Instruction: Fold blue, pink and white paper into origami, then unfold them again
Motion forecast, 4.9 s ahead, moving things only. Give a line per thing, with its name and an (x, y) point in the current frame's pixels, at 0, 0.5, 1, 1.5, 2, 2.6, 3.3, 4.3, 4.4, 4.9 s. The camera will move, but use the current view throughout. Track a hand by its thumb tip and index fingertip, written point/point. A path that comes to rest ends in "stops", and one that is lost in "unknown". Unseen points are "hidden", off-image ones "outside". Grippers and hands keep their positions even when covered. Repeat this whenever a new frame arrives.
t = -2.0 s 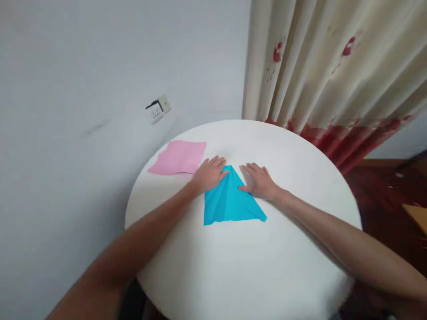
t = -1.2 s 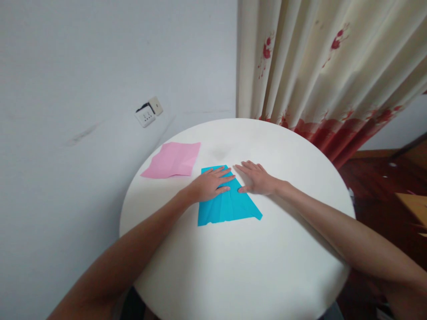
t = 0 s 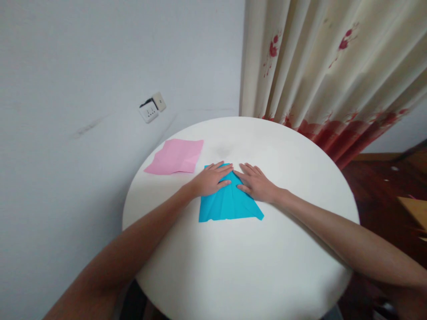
left hand: (231, 182)/(235, 168) (223, 170)/(224, 159) (232, 183)/(235, 170) (226, 174)/(229, 162) (228, 179)/(232, 167) (228, 179)/(234, 173) (232, 182)/(236, 170) (229, 175)/(233, 164) stops

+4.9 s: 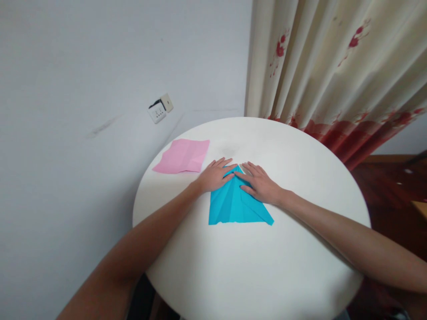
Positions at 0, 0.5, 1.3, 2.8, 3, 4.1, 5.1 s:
left hand: (235, 175)/(238, 165) (224, 174)/(220, 163) (226, 174)/(235, 168) (234, 194)/(241, 191) (235, 190)/(241, 187) (236, 187)/(244, 177) (235, 188)/(242, 177)
right hand: (241, 187)/(236, 172) (242, 187)/(235, 176) (240, 188)/(237, 172) (242, 186)/(236, 177) (243, 186)/(236, 179) (243, 188)/(236, 182) (246, 179)/(235, 174)

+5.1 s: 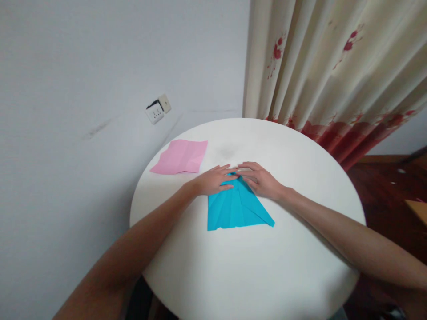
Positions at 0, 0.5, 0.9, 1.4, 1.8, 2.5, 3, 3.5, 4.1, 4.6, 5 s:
left hand: (234, 189)/(240, 178) (234, 188)/(241, 177) (234, 189)/(241, 177) (235, 188)/(241, 178) (235, 187)/(240, 172) (217, 204)/(225, 195) (230, 176)/(236, 170) unknown
right hand: (245, 179)/(234, 174) (239, 185)/(238, 184) (241, 191)/(241, 193) (243, 193)/(238, 193) (242, 193)/(243, 196) (242, 194)/(242, 196) (243, 193)/(243, 196) (239, 189)/(232, 187) (237, 187)/(237, 185) stops

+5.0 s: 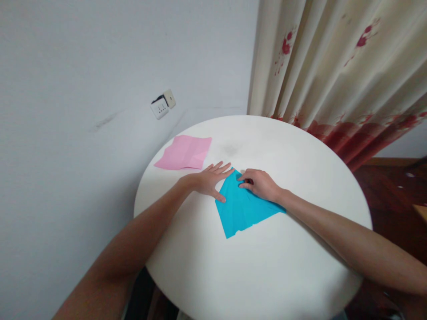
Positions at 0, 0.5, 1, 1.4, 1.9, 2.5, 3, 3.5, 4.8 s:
blue paper: (244, 203) (244, 203) (243, 203) (243, 203) (235, 206) (235, 205) (235, 205) (234, 206) (240, 206)
left hand: (225, 202)/(234, 170) (225, 202)/(234, 169) (231, 183)/(236, 169) (229, 183)/(237, 174) (235, 183)/(241, 172) (236, 183)/(239, 172) (235, 182)/(237, 174) (235, 170)/(237, 173) (237, 182)/(243, 172)
right hand: (239, 186)/(238, 182) (240, 186)/(238, 184) (240, 186)/(237, 185) (240, 186)/(238, 186) (241, 190)/(241, 195) (242, 188)/(237, 188) (242, 187)/(238, 188) (243, 189)/(239, 187) (242, 191)/(240, 178)

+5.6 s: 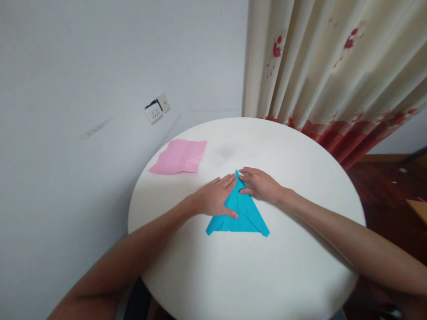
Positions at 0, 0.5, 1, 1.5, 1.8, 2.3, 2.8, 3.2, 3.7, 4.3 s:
left hand: (238, 216)/(239, 180) (234, 212)/(242, 192) (237, 207)/(238, 216) (233, 189)/(239, 180) (231, 187)/(238, 174) (233, 191)/(239, 176) (232, 195)/(237, 179) (233, 195)/(238, 180) (231, 194)/(238, 179) (230, 200)/(239, 184)

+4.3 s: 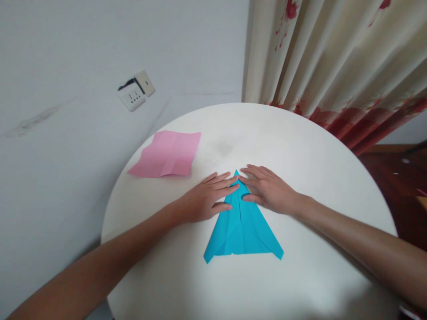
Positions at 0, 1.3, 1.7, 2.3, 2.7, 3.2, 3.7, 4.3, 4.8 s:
blue paper: (241, 223) (242, 222) (243, 222) (242, 223) (242, 222) (242, 223) (243, 225) (249, 226) (262, 224)
right hand: (243, 200)/(237, 178) (236, 203)/(236, 176) (236, 202)/(236, 176) (236, 202)/(237, 176) (236, 202)/(236, 175) (238, 187)/(237, 175) (262, 162)/(246, 171) (248, 194)/(249, 185) (248, 189)/(248, 190)

